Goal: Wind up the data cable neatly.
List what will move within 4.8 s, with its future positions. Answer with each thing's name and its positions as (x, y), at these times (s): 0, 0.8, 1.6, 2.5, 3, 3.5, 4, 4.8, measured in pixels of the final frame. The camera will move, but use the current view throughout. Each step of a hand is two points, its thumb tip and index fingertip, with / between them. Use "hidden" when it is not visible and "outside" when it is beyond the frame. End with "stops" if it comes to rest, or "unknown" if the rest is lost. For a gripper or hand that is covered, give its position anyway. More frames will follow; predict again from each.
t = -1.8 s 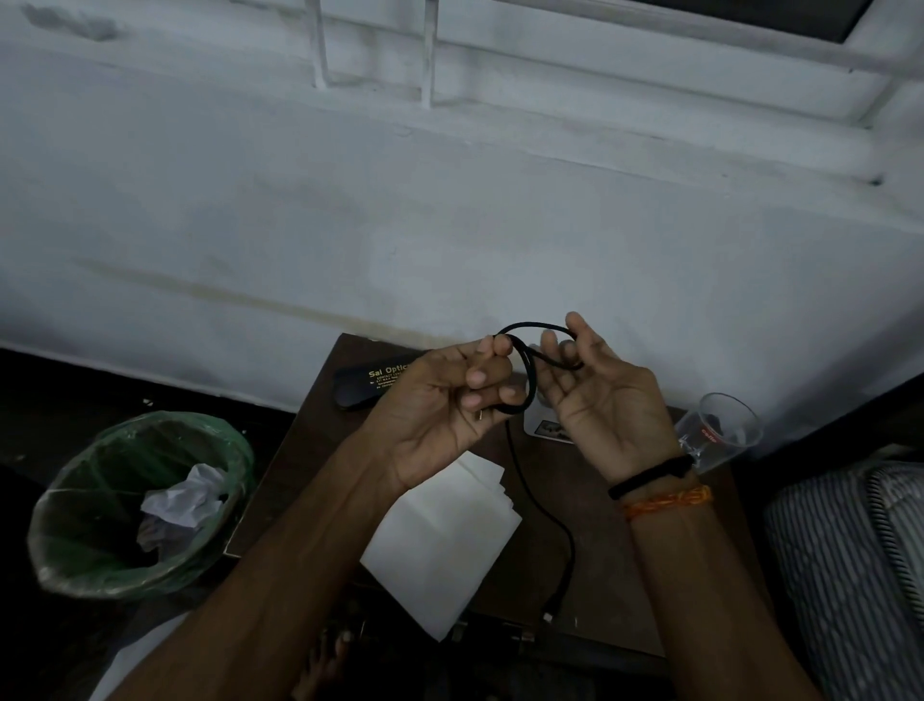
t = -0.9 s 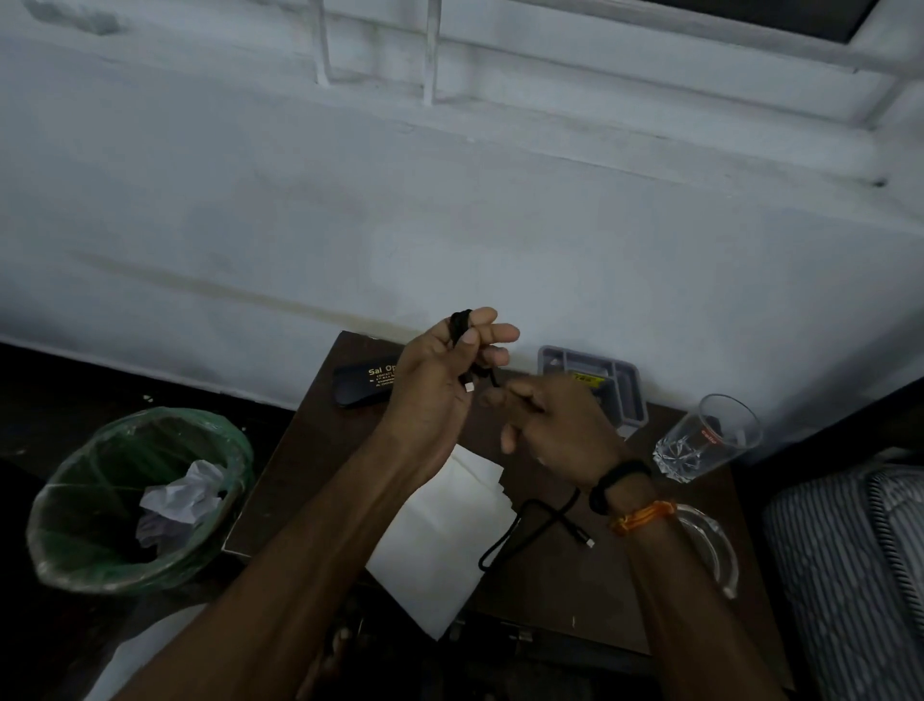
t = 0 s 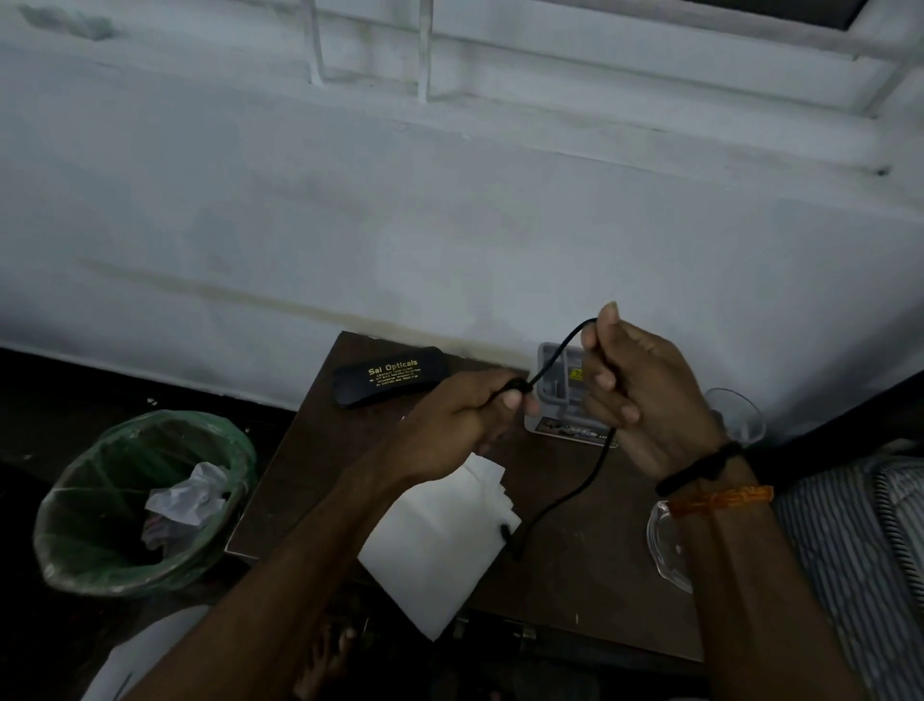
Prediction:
black data cable: (520, 386) (446, 336) (516, 387) (467, 359) (486, 396) (475, 403) (489, 398) (490, 424)
left hand: (518, 389)/(530, 411) (452, 332)/(470, 308) (514, 365)/(530, 397) (478, 351)/(489, 348) (481, 388)/(487, 414) (477, 382)/(504, 416) (492, 373)/(488, 377) (485, 398)/(493, 392)
right hand: (611, 305)/(582, 345) (495, 399)/(493, 444) (553, 338)/(537, 358) (471, 418)/(468, 441) (512, 388)/(509, 397) (498, 378)/(501, 388) (507, 364)/(512, 377) (536, 408)/(517, 410)

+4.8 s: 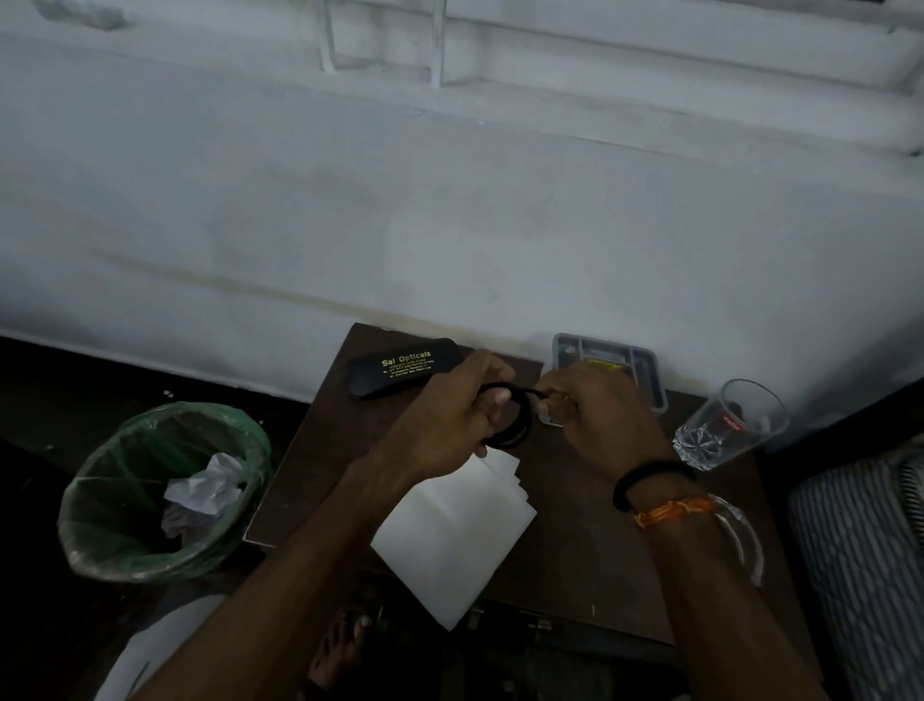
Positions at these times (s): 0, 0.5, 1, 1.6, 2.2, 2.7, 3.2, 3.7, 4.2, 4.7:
black data cable: (505, 415) (524, 419) (520, 403) (506, 378) (491, 376) (487, 380) (511, 385) (511, 376) (504, 372) (503, 370)
left hand: (501, 389)/(509, 383) (513, 388)/(518, 396) (504, 377)/(509, 383) (487, 364)/(493, 362) (473, 359)/(477, 353) (473, 353)/(488, 338) (497, 370)/(516, 361) (495, 371)/(504, 349) (480, 365)/(485, 333) (487, 364)/(490, 333)
right hand: (552, 399)/(533, 401) (555, 366)/(551, 367) (544, 378)/(541, 366) (488, 392)/(493, 369) (467, 412)/(502, 368) (520, 426)/(517, 390) (580, 380)/(559, 370) (537, 388)/(526, 363) (526, 365)/(507, 356) (512, 388)/(516, 371)

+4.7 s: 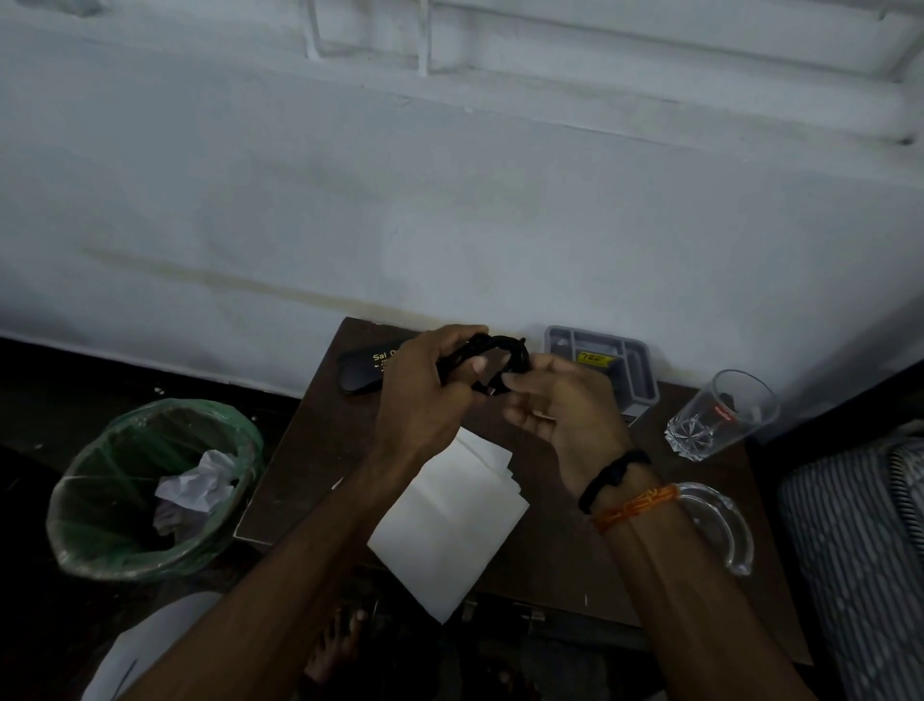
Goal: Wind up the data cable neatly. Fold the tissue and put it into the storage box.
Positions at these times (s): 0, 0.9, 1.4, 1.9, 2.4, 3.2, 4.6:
black data cable: (494, 363) (505, 395) (501, 409) (484, 410) (487, 398) (480, 376) (480, 376)
white paper tissues: (448, 522) (448, 522) (448, 522) (448, 522) (448, 522) (448, 522) (434, 495)
left hand: (478, 357)/(480, 325) (492, 375)/(498, 374) (487, 384)/(475, 388) (469, 390)/(450, 389) (429, 406)/(409, 396) (384, 444)/(374, 429) (395, 426)/(387, 420)
right hand: (503, 380)/(507, 363) (500, 432)/(493, 394) (505, 429)/(505, 405) (490, 420)/(496, 418) (492, 407)/(505, 403) (466, 391)/(484, 405) (459, 479)/(477, 463)

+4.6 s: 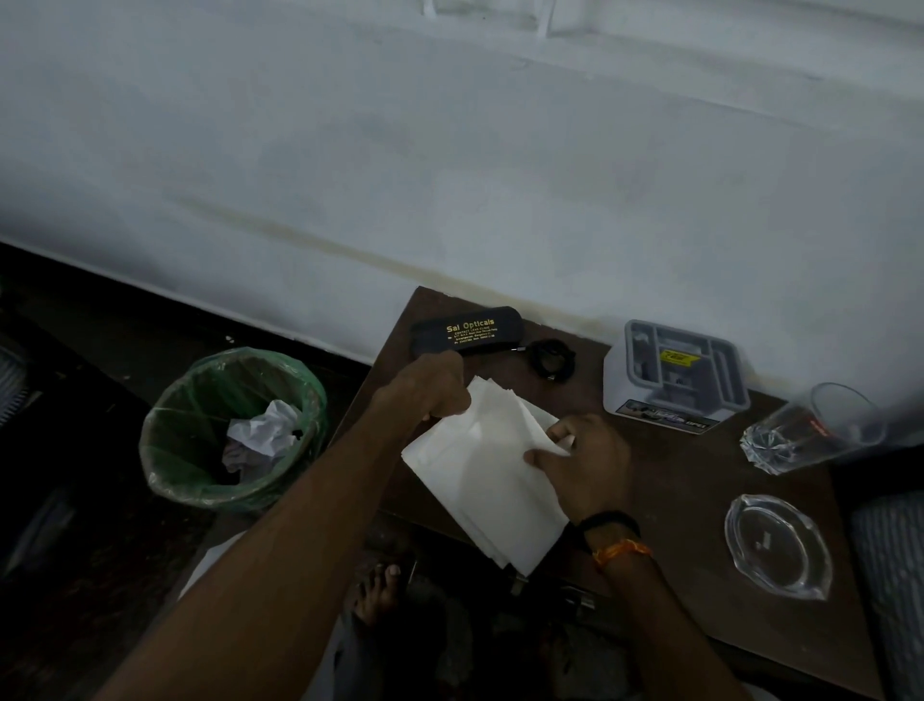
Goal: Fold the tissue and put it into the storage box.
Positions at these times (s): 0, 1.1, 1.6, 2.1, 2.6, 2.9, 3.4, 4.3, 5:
white paper tissues: (494, 471) (506, 478) (510, 474) (546, 456) (546, 455) (548, 450) (565, 424) (571, 395) (555, 412)
left hand: (462, 399)/(453, 392) (467, 451)/(456, 442) (467, 434)/(456, 422) (510, 422)/(476, 392) (523, 424)/(492, 396) (531, 425)/(498, 391) (555, 404)/(552, 394) (548, 401)/(548, 375) (532, 424)/(520, 386)
right hand: (524, 459)/(545, 445) (544, 497)/(562, 464) (544, 449)/(570, 476) (588, 421)/(584, 435) (555, 454)/(580, 424) (555, 450)/(559, 435) (581, 426)/(580, 388) (572, 406)/(590, 375) (552, 432)/(571, 391)

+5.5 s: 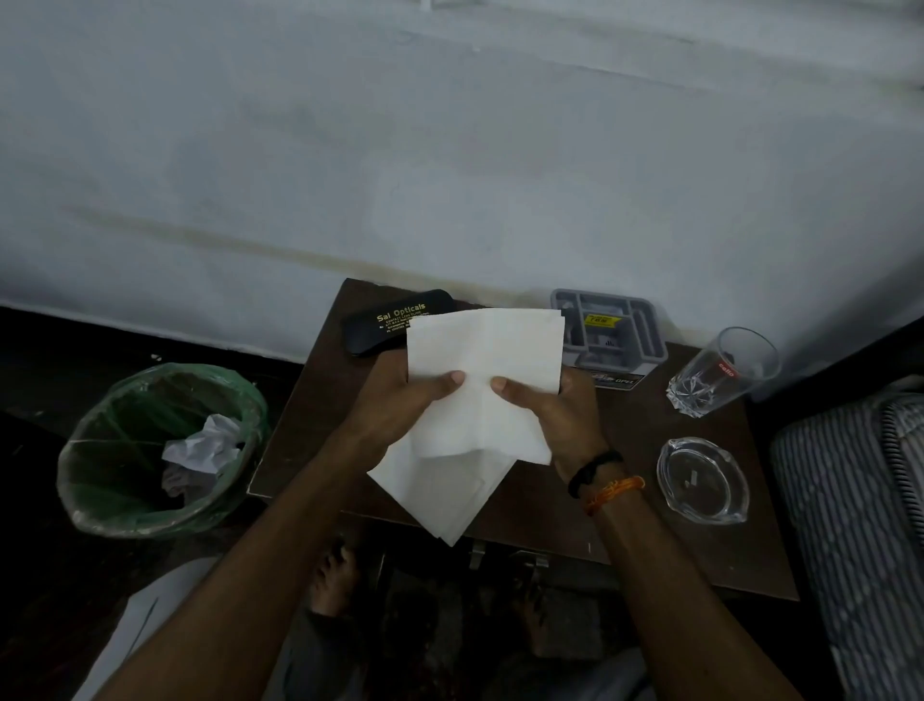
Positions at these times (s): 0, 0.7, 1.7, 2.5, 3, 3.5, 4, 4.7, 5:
white paper tissues: (484, 384) (476, 390) (489, 395) (497, 376) (475, 390) (468, 385) (553, 354) (662, 335) (646, 322)
gray plastic storage box: (606, 337) (606, 337) (606, 337) (606, 337) (606, 337) (606, 337) (606, 337) (584, 346) (570, 374)
left hand: (459, 374)/(451, 352) (470, 379)/(460, 355) (482, 402)/(473, 357) (486, 365)/(485, 343) (478, 339)/(512, 360) (480, 342)/(482, 349) (492, 324)/(524, 341) (548, 364)/(550, 343) (523, 390)/(526, 370)
right hand: (496, 386)/(503, 360) (484, 389)/(488, 361) (493, 407)/(494, 363) (498, 373)/(524, 330) (459, 380)/(491, 350) (494, 369)/(512, 365) (552, 358)/(550, 341) (655, 337)/(675, 328) (635, 328)/(655, 320)

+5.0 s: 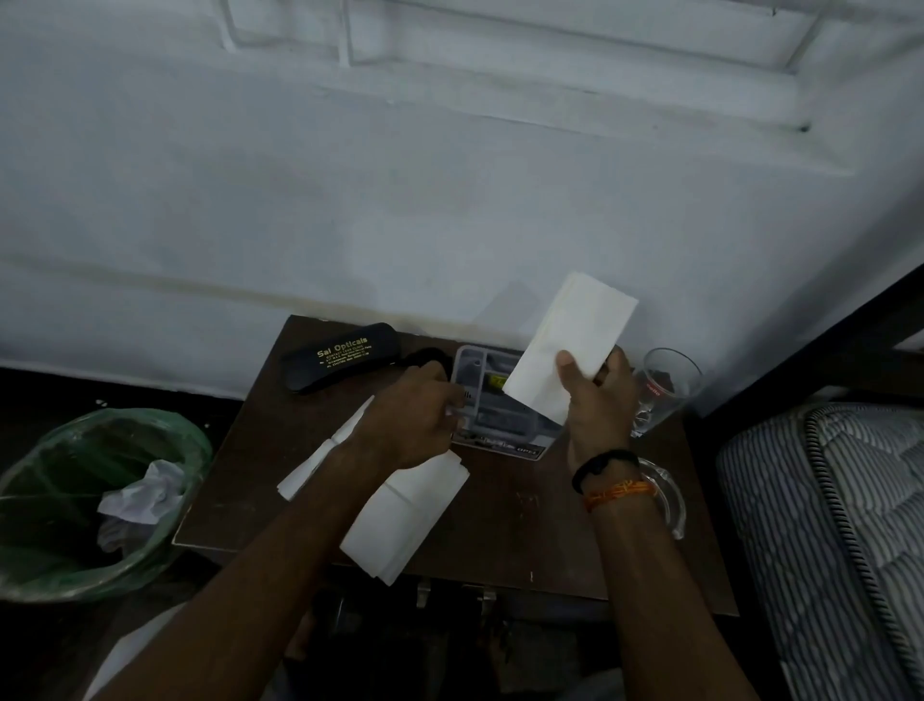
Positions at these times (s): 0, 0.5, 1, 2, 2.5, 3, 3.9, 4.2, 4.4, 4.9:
white paper tissues: (570, 347) (533, 329) (541, 322) (527, 319) (525, 325) (526, 329) (522, 342) stops
left hand: (460, 419)/(463, 399) (504, 359)/(502, 344) (495, 347)/(496, 332) (493, 350)/(488, 351) (499, 361)/(484, 372) (502, 344)/(499, 336) (502, 354)/(495, 348) (499, 343)/(497, 336) (496, 352)/(488, 353) (486, 354)/(477, 326)
right hand: (561, 354)/(579, 345) (521, 355)/(539, 323) (530, 354)/(540, 346) (519, 358)/(533, 337) (527, 365)/(537, 344) (539, 353)/(549, 351) (533, 354)/(545, 360) (538, 337)/(548, 336) (533, 348)/(543, 350) (523, 361)/(554, 326)

